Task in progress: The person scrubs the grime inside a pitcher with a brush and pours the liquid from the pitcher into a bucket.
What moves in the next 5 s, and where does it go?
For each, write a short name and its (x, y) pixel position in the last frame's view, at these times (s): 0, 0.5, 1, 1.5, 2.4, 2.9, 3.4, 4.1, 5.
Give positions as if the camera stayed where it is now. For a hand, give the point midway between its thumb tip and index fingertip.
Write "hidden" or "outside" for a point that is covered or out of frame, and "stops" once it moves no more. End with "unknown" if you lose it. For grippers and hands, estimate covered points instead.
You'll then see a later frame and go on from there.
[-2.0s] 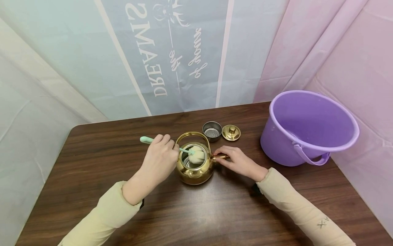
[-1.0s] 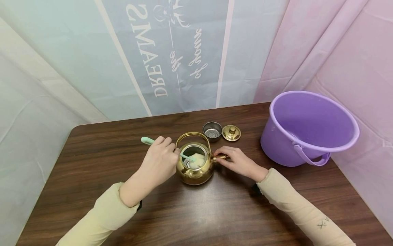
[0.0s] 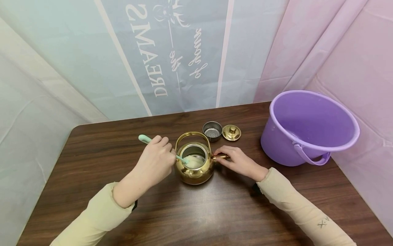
left hand: (167, 157) (172, 158) (175, 154) (176, 148) (170, 151) (169, 153) (166, 157) (166, 155) (171, 149)

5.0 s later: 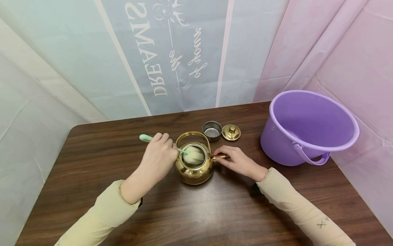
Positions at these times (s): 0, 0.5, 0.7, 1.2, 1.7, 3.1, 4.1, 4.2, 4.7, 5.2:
sponge brush with mint green handle: (173, 148) (176, 148) (177, 148) (176, 152) (174, 153) (169, 149) (161, 145) (160, 145) (154, 142) (151, 139)
left hand: (170, 149) (175, 150) (175, 151) (175, 155) (171, 158) (165, 154) (157, 147) (156, 146) (152, 142) (152, 134)

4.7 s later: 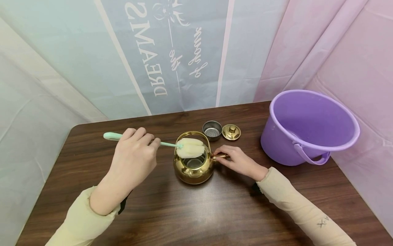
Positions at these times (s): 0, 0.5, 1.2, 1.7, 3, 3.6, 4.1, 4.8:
sponge brush with mint green handle: (154, 142) (151, 138) (146, 136) (139, 136) (121, 147) (122, 151) (123, 154) (127, 162)
left hand: (152, 142) (152, 134) (144, 134) (137, 139) (119, 149) (119, 154) (120, 159) (122, 170)

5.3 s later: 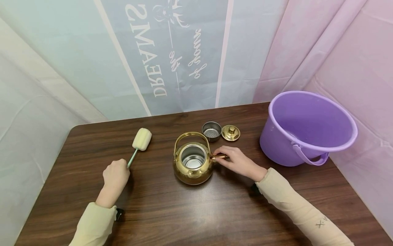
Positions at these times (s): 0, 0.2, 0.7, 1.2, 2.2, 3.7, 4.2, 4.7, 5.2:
gold metal teapot: (193, 165) (193, 164) (193, 164) (194, 164) (194, 164) (203, 146) (217, 132) (235, 114) (255, 95)
left hand: (124, 172) (125, 173) (147, 159) (164, 157) (176, 157) (183, 137) (196, 120) (213, 100) (234, 80)
right hand: (217, 159) (217, 159) (217, 159) (217, 159) (217, 159) (230, 142) (248, 129) (269, 112) (293, 93)

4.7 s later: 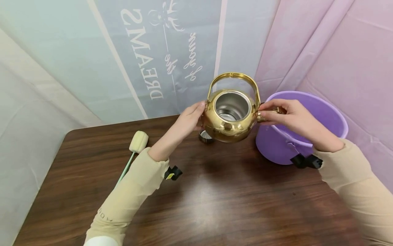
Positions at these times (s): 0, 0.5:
gold metal teapot: (230, 115) (250, 96)
left hand: (209, 102) (229, 82)
right hand: (263, 112) (285, 94)

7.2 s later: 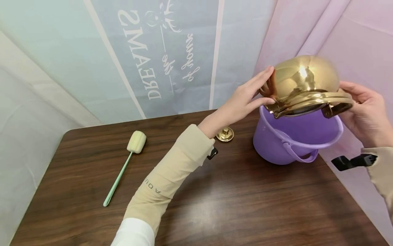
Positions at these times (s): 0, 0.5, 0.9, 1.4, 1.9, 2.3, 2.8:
gold metal teapot: (302, 85) (286, 88) (273, 88) (261, 93) (247, 101) (238, 110) (226, 123)
left hand: (278, 83) (263, 79) (251, 77) (238, 82) (224, 88) (214, 97) (203, 111)

